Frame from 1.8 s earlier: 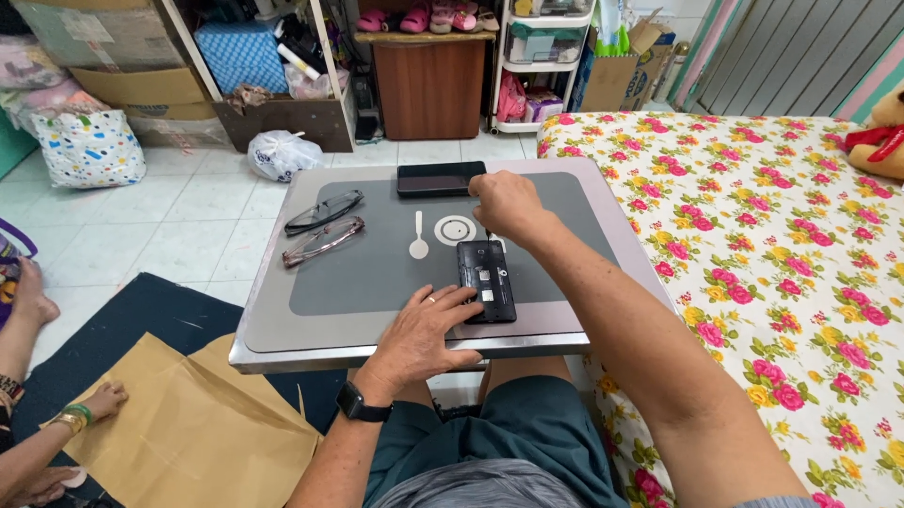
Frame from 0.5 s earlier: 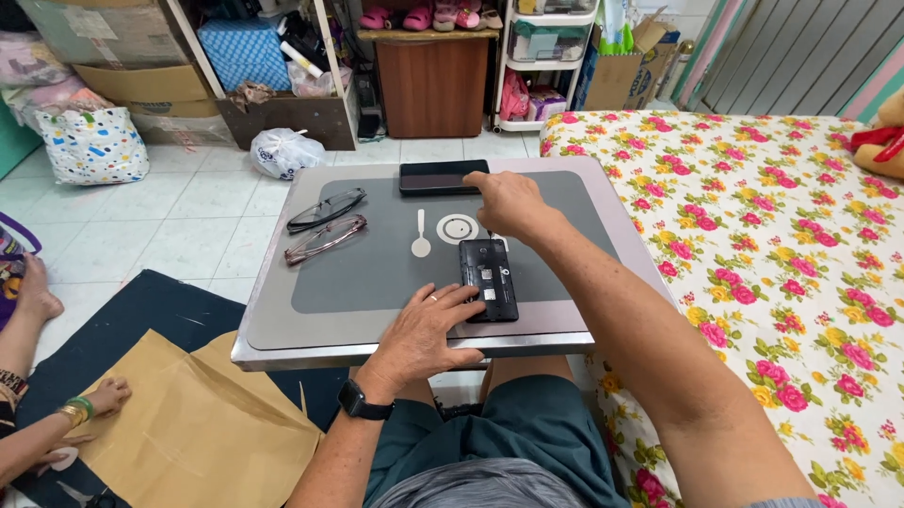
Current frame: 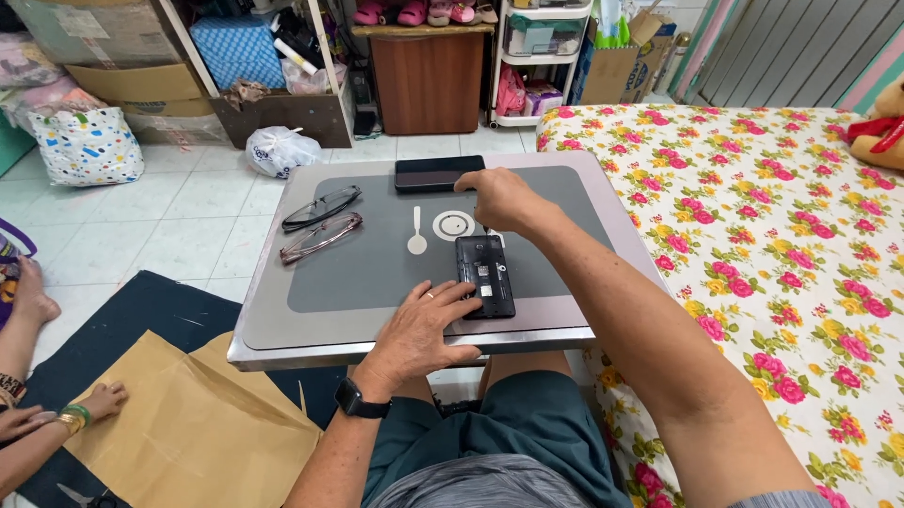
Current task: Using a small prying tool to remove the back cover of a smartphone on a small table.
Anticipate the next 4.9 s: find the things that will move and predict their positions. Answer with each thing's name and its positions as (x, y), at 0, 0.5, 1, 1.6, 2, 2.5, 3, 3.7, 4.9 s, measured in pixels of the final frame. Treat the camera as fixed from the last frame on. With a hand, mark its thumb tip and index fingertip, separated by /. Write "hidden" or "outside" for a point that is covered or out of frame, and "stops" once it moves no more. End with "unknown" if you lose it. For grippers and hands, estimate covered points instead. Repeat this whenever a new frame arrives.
right hand: (486, 205)/(460, 188) (479, 204)/(471, 186) (481, 205)/(469, 181) (487, 214)/(485, 215) (485, 210)/(468, 188) stops

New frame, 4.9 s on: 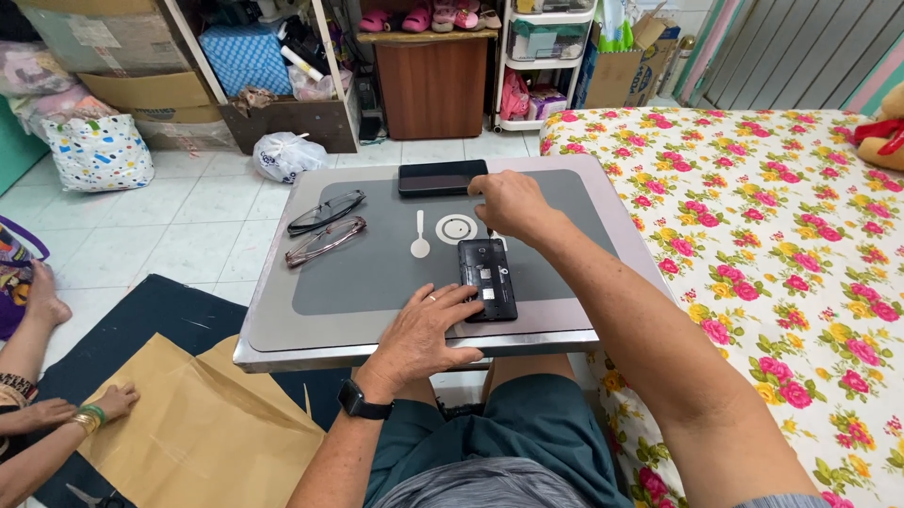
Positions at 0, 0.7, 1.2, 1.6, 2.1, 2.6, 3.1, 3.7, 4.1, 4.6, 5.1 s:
small gold precision screwdriver: (489, 230) (489, 230) (489, 229) (489, 230) (489, 231) (488, 231) (488, 229) (489, 222) (489, 230) (488, 226) (498, 206)
left hand: (485, 357)/(485, 304) (484, 355)/(486, 303) (484, 356)/(485, 304) (484, 354)/(484, 303) (484, 357)/(485, 304) (483, 356)/(485, 304) (485, 356)/(485, 306) (484, 355)/(485, 304) (484, 356)/(485, 304) (476, 354)/(481, 302) (466, 354)/(476, 309)
right hand: (484, 208)/(472, 190) (483, 212)/(471, 189) (485, 208)/(475, 193) (484, 208)/(472, 189) (482, 210)/(465, 183) (482, 207)/(460, 190) (481, 208)/(472, 193) (491, 215)/(481, 205) (482, 208)/(476, 196) (490, 200)/(466, 175) (502, 201)/(489, 189)

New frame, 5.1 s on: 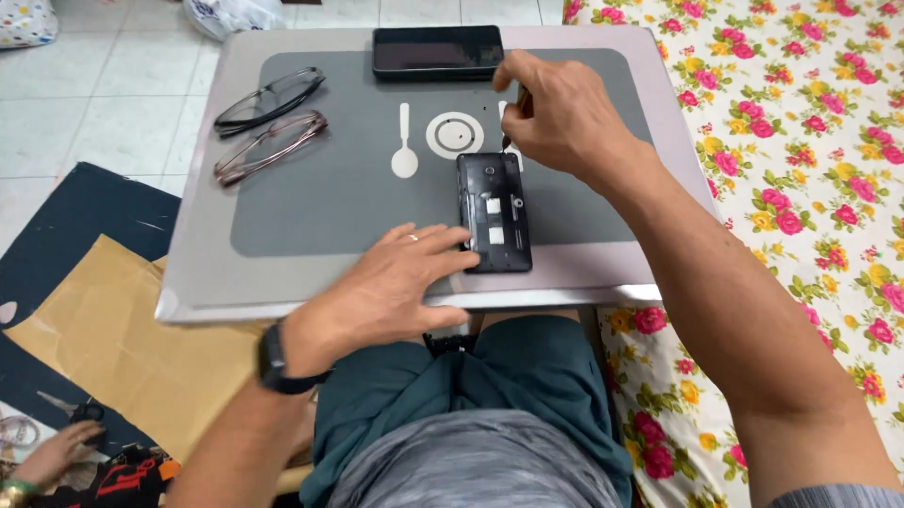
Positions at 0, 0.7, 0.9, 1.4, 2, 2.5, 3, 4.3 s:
small gold precision screwdriver: (516, 116) (521, 123) (529, 122) (525, 123) (533, 109) (521, 110) stops
left hand: (462, 320)/(477, 261) (489, 231)/(474, 165) (491, 223)/(462, 176) (499, 243)/(491, 243) (498, 229)/(493, 239) (508, 239)/(496, 241) (499, 240)/(504, 243) (491, 270)/(513, 254)
right hand: (521, 108)/(504, 89) (524, 120)/(493, 98) (513, 114)/(512, 101) (534, 116)/(502, 110) (512, 107)/(512, 93) (520, 110)/(492, 84) (508, 112)/(496, 83) (513, 111)/(500, 88)

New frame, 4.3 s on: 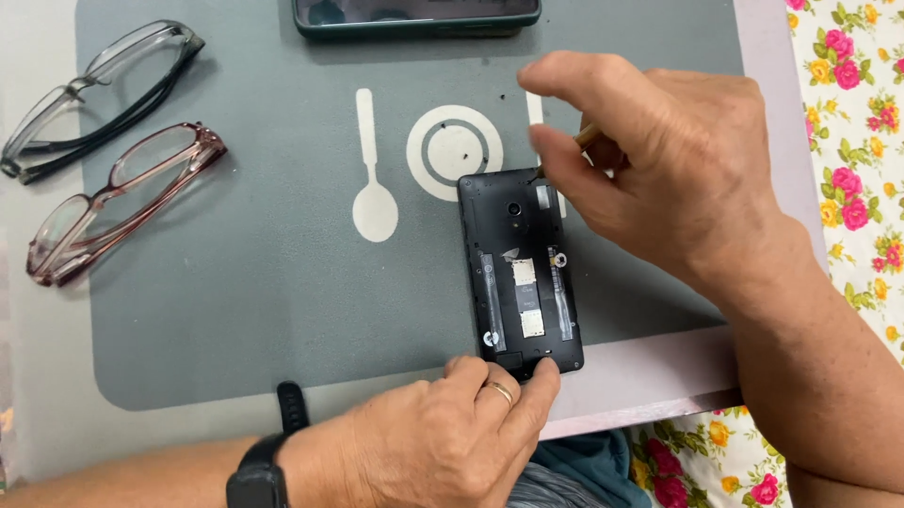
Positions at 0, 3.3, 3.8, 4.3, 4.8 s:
left hand: (520, 429)/(549, 382) (501, 455)/(496, 393) (509, 459)/(503, 400) (502, 464)/(503, 407) (502, 466)/(499, 408)

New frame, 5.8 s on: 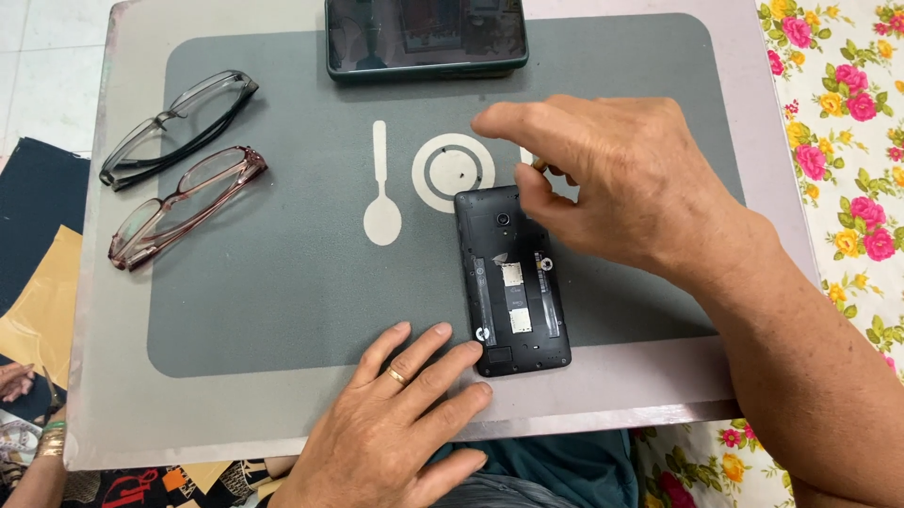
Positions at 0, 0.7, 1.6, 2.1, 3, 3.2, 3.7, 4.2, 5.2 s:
right hand: (546, 158)/(485, 130) (532, 149)/(499, 139) (546, 157)/(491, 138) (520, 155)/(503, 131) (541, 167)/(498, 119) (532, 164)/(505, 124) (530, 158)/(504, 125) (511, 154)/(507, 112) (523, 156)/(537, 92)

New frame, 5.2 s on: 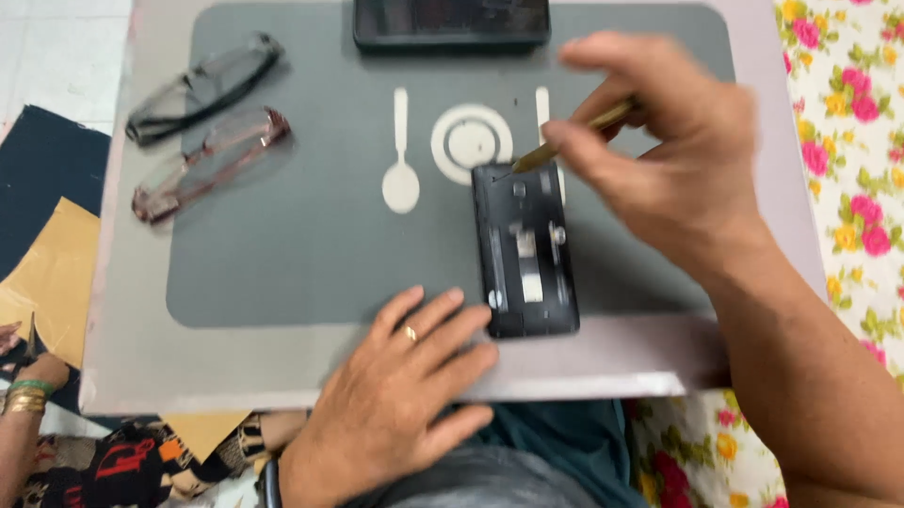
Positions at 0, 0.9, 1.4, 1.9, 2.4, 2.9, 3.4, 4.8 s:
small gold precision screwdriver: (582, 131) (639, 297) (637, 302) (643, 303) (642, 309) (639, 327) hidden hidden
left hand: (491, 408)/(490, 355) (486, 400)/(484, 353) (488, 397)/(480, 354) (486, 399)/(481, 354) (486, 398)/(481, 351) (487, 398)/(482, 351) (485, 396)/(481, 356) (491, 388)/(518, 298)
right hand: (549, 122)/(570, 55) (628, 273)/(650, 247) (623, 273)/(647, 249) (625, 279)/(652, 252) (627, 288)/(660, 257) (631, 306)/(651, 281) (584, 328)/(524, 306) (540, 276)/(538, 259)

